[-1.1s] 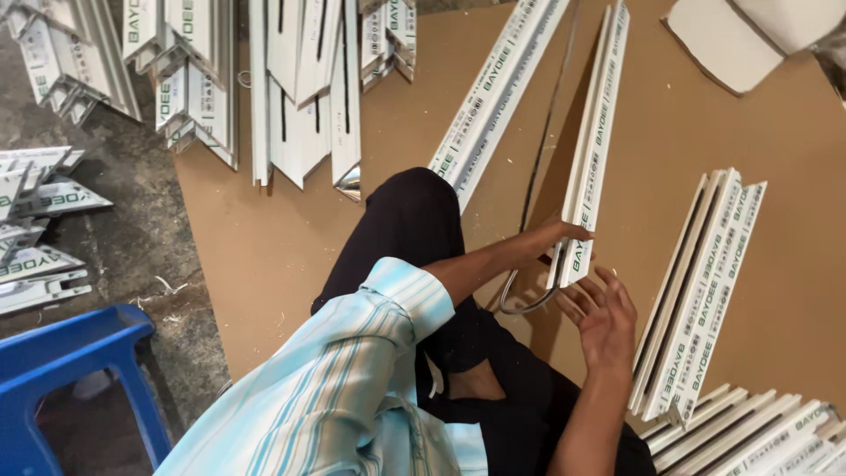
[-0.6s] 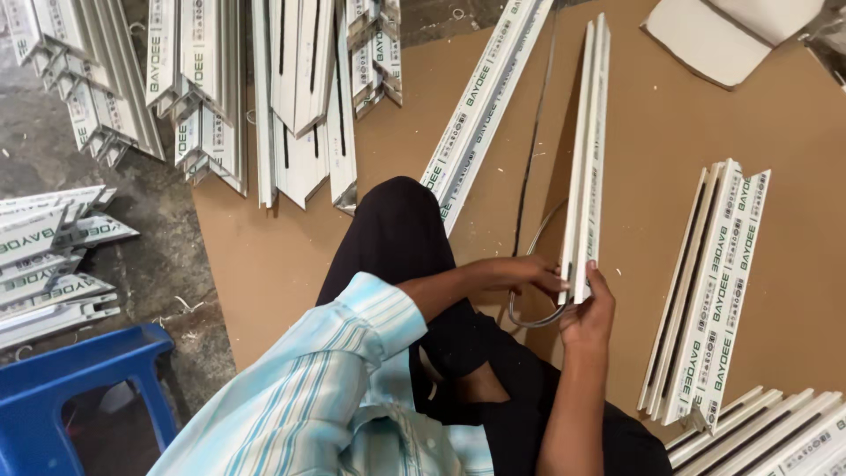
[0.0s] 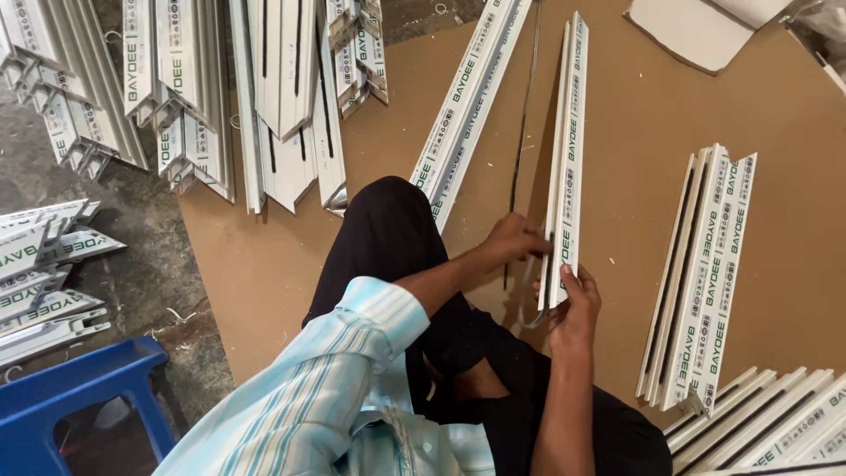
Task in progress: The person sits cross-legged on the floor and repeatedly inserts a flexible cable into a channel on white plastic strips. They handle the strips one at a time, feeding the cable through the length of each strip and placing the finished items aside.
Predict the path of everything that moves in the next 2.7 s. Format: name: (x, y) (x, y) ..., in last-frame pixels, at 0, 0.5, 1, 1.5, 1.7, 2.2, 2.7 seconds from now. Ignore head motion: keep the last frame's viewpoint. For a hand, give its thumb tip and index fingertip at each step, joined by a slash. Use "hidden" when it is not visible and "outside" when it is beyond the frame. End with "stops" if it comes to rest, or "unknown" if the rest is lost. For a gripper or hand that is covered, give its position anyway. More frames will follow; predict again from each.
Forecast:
white plastic strip with green lettering: (566, 161) (558, 201) (549, 212) (553, 200) (547, 191) (566, 228) (554, 200)
thin grey flexible cable: (513, 201) (512, 209) (510, 211) (507, 187) (481, 222) (536, 299) (516, 281)
left hand: (548, 248)/(547, 249) (538, 248)/(540, 240) (529, 236)/(530, 240) (538, 230)/(543, 228) (522, 274)/(527, 268) (550, 224)/(562, 222) (543, 207)/(551, 211)
right hand: (564, 266)/(565, 260) (553, 278)/(553, 269) (543, 276)/(549, 268) (549, 275)/(548, 265) (532, 270)/(543, 263) outside unknown

